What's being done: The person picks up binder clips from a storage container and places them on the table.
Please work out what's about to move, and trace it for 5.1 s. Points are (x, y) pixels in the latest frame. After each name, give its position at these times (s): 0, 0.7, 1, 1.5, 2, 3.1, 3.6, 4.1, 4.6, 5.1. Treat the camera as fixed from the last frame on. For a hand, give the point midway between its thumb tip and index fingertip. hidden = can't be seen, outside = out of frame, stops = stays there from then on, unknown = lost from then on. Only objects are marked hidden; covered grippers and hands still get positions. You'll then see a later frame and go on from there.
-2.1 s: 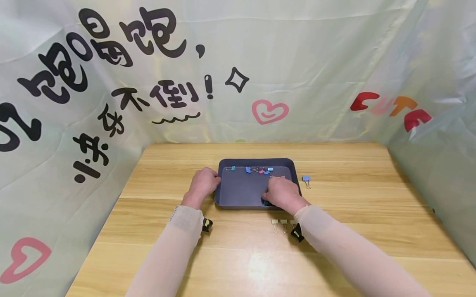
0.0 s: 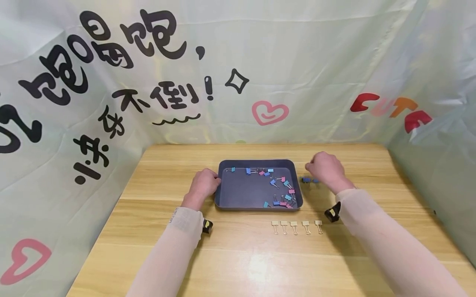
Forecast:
small blue binder clip: (274, 183) (271, 183) (271, 182) (297, 182) (323, 182) stops
small blue binder clip: (276, 203) (276, 203) (276, 203) (276, 203) (276, 203) (276, 203) (276, 193) (274, 193) (295, 189) (315, 185)
right hand: (314, 171) (278, 185) (279, 184) (314, 173) (331, 182) (283, 199) (281, 194) (279, 194) (327, 174) (340, 183)

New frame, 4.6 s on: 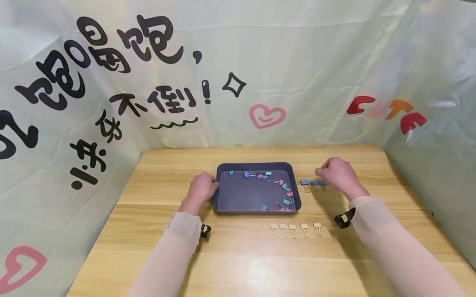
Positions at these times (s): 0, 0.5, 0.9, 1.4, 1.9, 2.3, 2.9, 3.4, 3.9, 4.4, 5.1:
small blue binder clip: (293, 191) (313, 187) (330, 184) stops
small blue binder clip: (265, 177) (265, 177) (265, 177) (265, 177) (265, 176) (265, 183) hidden hidden hidden hidden (338, 184)
right hand: (325, 176) (338, 185) (337, 186) (313, 172) (270, 176) (272, 184) (271, 185) (309, 170) (346, 184) (346, 186) (300, 173)

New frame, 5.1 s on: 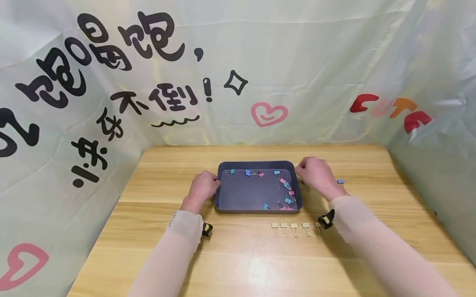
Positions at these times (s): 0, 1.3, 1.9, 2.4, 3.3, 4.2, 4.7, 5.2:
large blue binder clip: (248, 172) (252, 182) (266, 169) hidden hidden (351, 182) stops
teal binder clip: (266, 206) (266, 206) (266, 206) (266, 206) (266, 206) (269, 197) (270, 198) hidden
right hand: (302, 172) (256, 183) (271, 173) (341, 179) unknown

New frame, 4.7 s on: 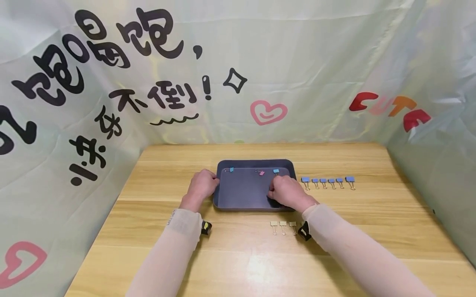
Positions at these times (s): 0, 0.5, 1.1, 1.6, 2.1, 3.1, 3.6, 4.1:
teal binder clip: (269, 196) hidden hidden (309, 194) stops
teal binder clip: (287, 199) (287, 199) (287, 199) (287, 199) hidden hidden hidden (315, 194)
right hand: (275, 197) (304, 180) (314, 195) (314, 187) (294, 194) (284, 191) (315, 184) (324, 194)

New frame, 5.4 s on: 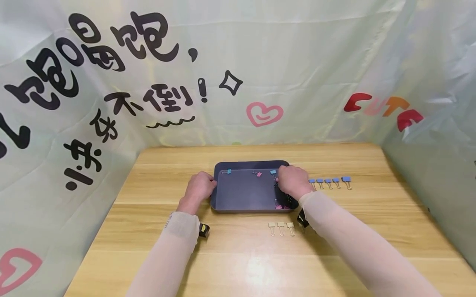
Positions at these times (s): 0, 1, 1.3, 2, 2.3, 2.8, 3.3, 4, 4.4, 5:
teal binder clip: (273, 172) (273, 172) (273, 172) (273, 172) (273, 172) hidden hidden (330, 192) (330, 195) hidden
right hand: (286, 181) (327, 189) (329, 196) (313, 174) (283, 172) (277, 175) (279, 175) (340, 192) (341, 196) (292, 167)

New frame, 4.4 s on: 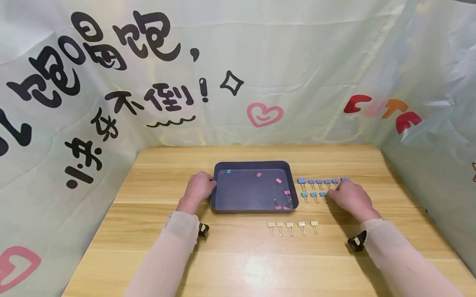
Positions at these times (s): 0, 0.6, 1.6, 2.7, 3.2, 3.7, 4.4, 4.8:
teal binder clip: (228, 171) (228, 171) (241, 176) hidden hidden (340, 194) stops
right hand: (340, 196) (292, 167) (247, 180) (257, 184) (315, 182) (349, 195) (343, 190) (291, 180)

